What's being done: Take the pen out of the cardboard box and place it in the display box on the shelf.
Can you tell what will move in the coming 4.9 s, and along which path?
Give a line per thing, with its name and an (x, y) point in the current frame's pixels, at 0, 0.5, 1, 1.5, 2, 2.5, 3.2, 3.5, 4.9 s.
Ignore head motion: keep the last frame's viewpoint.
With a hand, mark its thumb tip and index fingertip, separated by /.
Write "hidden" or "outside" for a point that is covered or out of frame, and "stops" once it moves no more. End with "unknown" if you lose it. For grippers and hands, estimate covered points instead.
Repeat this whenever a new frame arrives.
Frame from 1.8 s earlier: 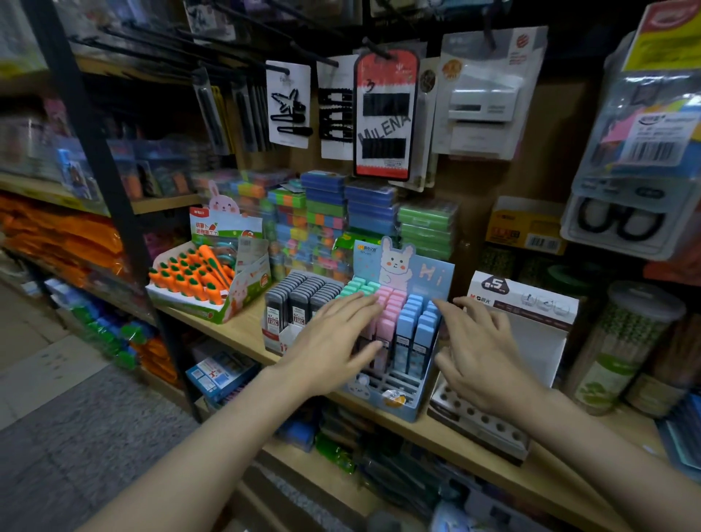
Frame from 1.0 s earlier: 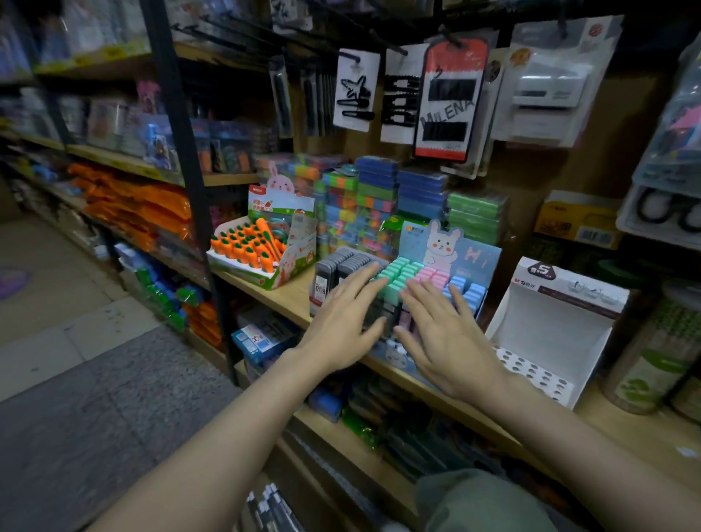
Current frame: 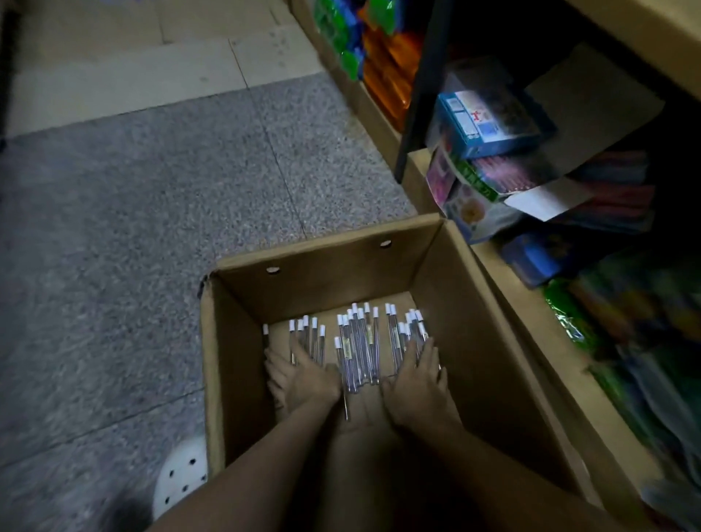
first bunch of white-capped pens: (356, 346) (357, 343) (361, 344) (361, 348) (387, 334) outside outside outside outside
left hand: (332, 361)/(290, 334) (330, 353)/(288, 340) (340, 348)/(313, 335) (335, 341)/(337, 346) (371, 321)/(376, 333) outside unknown
right hand: (381, 373)/(417, 335) (395, 356)/(420, 323) (385, 349)/(409, 334) (386, 347)/(394, 350) (409, 336)/(397, 344) outside unknown

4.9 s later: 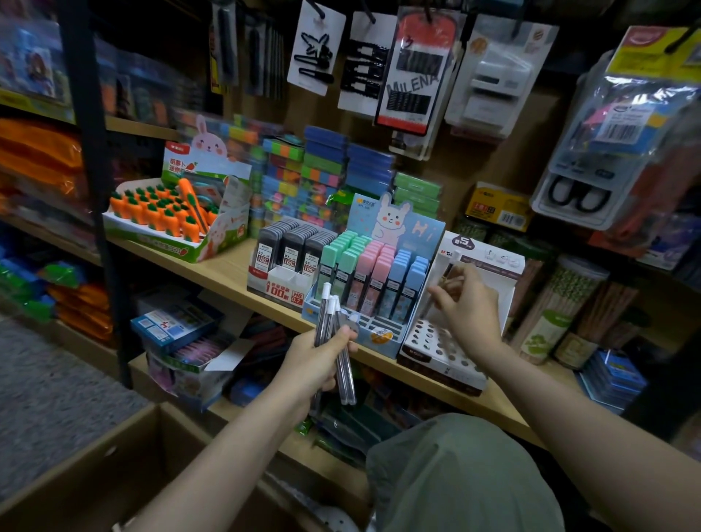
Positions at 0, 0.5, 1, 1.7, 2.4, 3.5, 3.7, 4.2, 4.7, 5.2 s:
first bunch of white-capped pens: (333, 346) (335, 348) (337, 347) (361, 345) (323, 348) (380, 330) (378, 330) (382, 314) (389, 320) (366, 338)
white-capped pen: hidden hidden hidden hidden (464, 282) (449, 282) (447, 284) (440, 290) stops
white-capped pen: hidden hidden hidden hidden hidden hidden hidden hidden (420, 312) (457, 286)
left hand: (345, 326)/(357, 333) (349, 330)/(360, 339) (355, 326)/(363, 335) (382, 333)/(387, 339) (350, 327)/(350, 344) (400, 309)/(401, 317) (397, 320)/(401, 316) (406, 314)/(409, 315) (421, 317)/(422, 318) (381, 337)/(392, 322)
right hand: (429, 285)/(442, 274) (428, 293)/(436, 285) (439, 272)/(439, 256) (384, 311)/(379, 288) (475, 264)/(484, 250) (460, 264)/(461, 249) (456, 267)/(457, 252) (444, 272)/(446, 257) (424, 287)/(426, 263) (460, 273)/(470, 255)

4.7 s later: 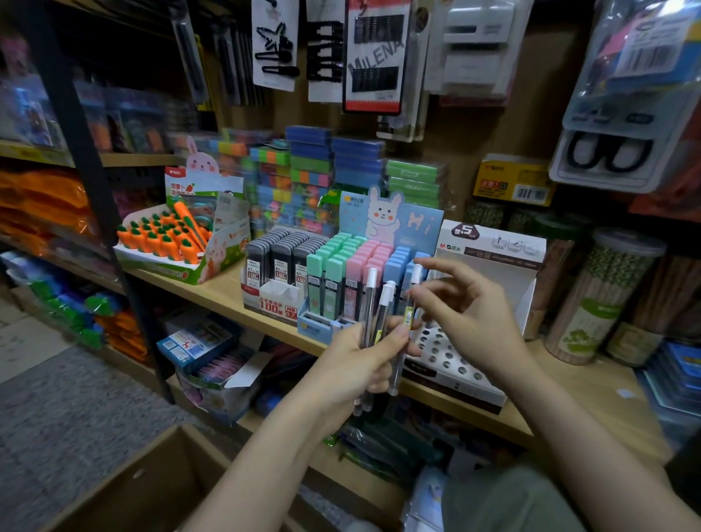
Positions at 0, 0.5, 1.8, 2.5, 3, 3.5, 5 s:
first bunch of white-capped pens: (375, 335) (358, 354) (383, 333) (352, 344) (362, 345) (373, 340) hidden
white-capped pen: (406, 324) (451, 288) (430, 306) stops
white-capped pen: hidden hidden (395, 316) (472, 287) (450, 296) (431, 306) (428, 308)
white-capped pen: hidden hidden hidden hidden hidden (380, 328) (466, 287)
white-capped pen: hidden hidden hidden hidden hidden (366, 335) (420, 325)
left hand: (408, 329)/(416, 327) (374, 351)/(387, 332) (400, 331)/(420, 321) (367, 329)/(375, 322) (370, 348)/(389, 344) (380, 350)/(399, 351) (420, 337)/(431, 332)
right hand: (411, 292)/(412, 263) (457, 270)/(467, 247) (430, 280)/(437, 250) (485, 266)/(506, 245) (456, 278)/(469, 255) (432, 289)/(437, 270) (482, 262)/(489, 245)

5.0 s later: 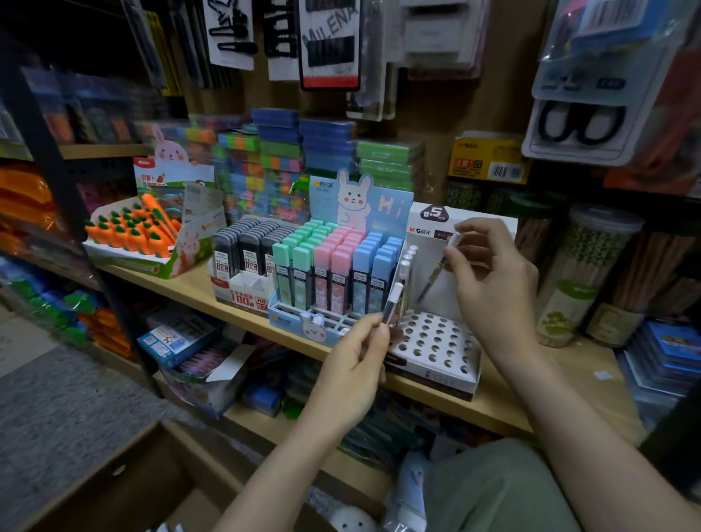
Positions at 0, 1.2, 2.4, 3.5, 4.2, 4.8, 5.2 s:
white-capped pen: (436, 272) (422, 281) stops
white-capped pen: (388, 313) (383, 310) (439, 280) (418, 288) stops
left hand: (386, 325)/(400, 320) (385, 332)/(398, 327) (417, 384)/(425, 347) (293, 417)/(306, 409) outside outside outside
right hand: (449, 245)/(456, 227) (428, 267)/(435, 244) (442, 258)/(453, 239) (300, 375)/(296, 375) outside outside outside

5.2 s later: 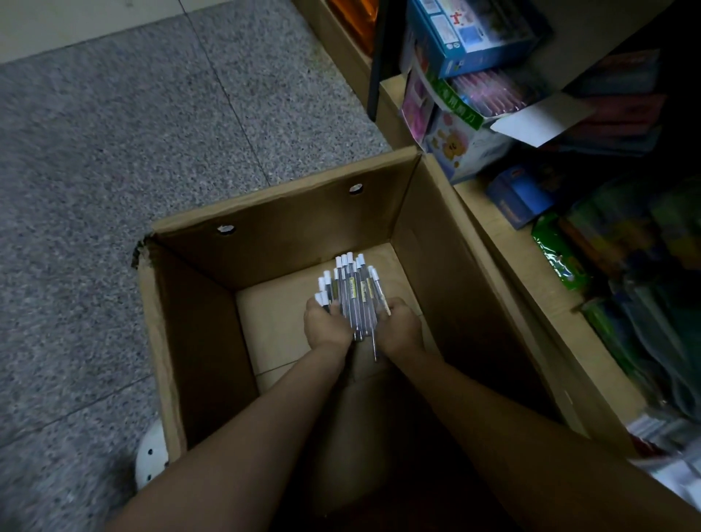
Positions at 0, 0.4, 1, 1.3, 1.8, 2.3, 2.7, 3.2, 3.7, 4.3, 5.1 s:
second bunch of white-capped pens: (352, 298) (367, 324) hidden hidden hidden hidden hidden hidden hidden hidden hidden
left hand: (331, 300)/(326, 299) (354, 285)/(360, 300) unknown
right hand: (383, 306)/(384, 308) (408, 321)/(397, 326) unknown

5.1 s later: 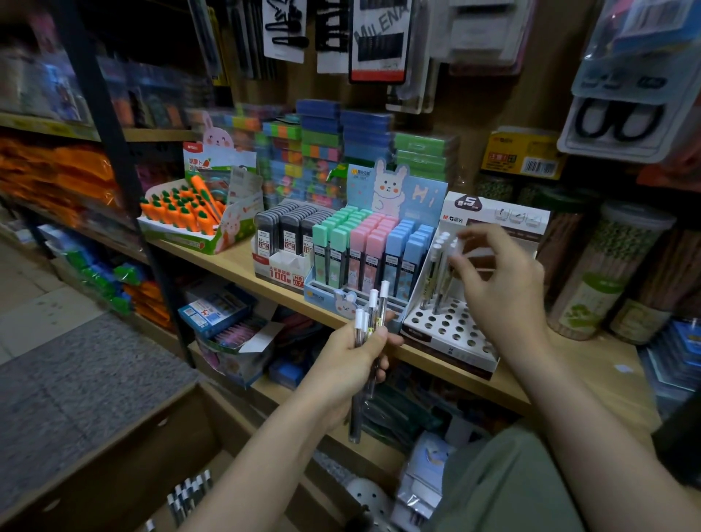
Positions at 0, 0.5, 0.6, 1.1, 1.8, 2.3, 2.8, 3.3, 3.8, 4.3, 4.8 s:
second bunch of white-capped pens: (368, 351) (378, 347) (383, 347) (394, 324) (380, 352) (385, 346) (397, 335) (372, 346) (384, 340) (401, 316) (397, 313)
white-capped pen: hidden (400, 312) (407, 311) (464, 277) (478, 267) (470, 259) (466, 272) stops
white-capped pen: hidden hidden hidden hidden hidden (406, 309) (422, 295) (493, 279) (475, 269) (474, 270) (469, 274)
left hand: (386, 326)/(400, 324) (401, 321)/(418, 318) (405, 319)/(422, 315) (420, 302)/(437, 298) (394, 343)/(410, 339) (412, 325)/(438, 324) (424, 317)/(448, 331) (393, 307)/(406, 308) (400, 328)/(410, 308) (409, 319)/(421, 298) (409, 319)/(421, 304)
right hand: (453, 252)/(458, 232) (463, 249)/(470, 223) (462, 250)/(462, 225) (460, 262)/(466, 234) (478, 241)/(493, 229) (476, 231)/(481, 223) (468, 254)/(479, 227) (509, 247)/(509, 215) (485, 245)/(482, 221) (487, 250)/(479, 223) (474, 256)/(479, 238)

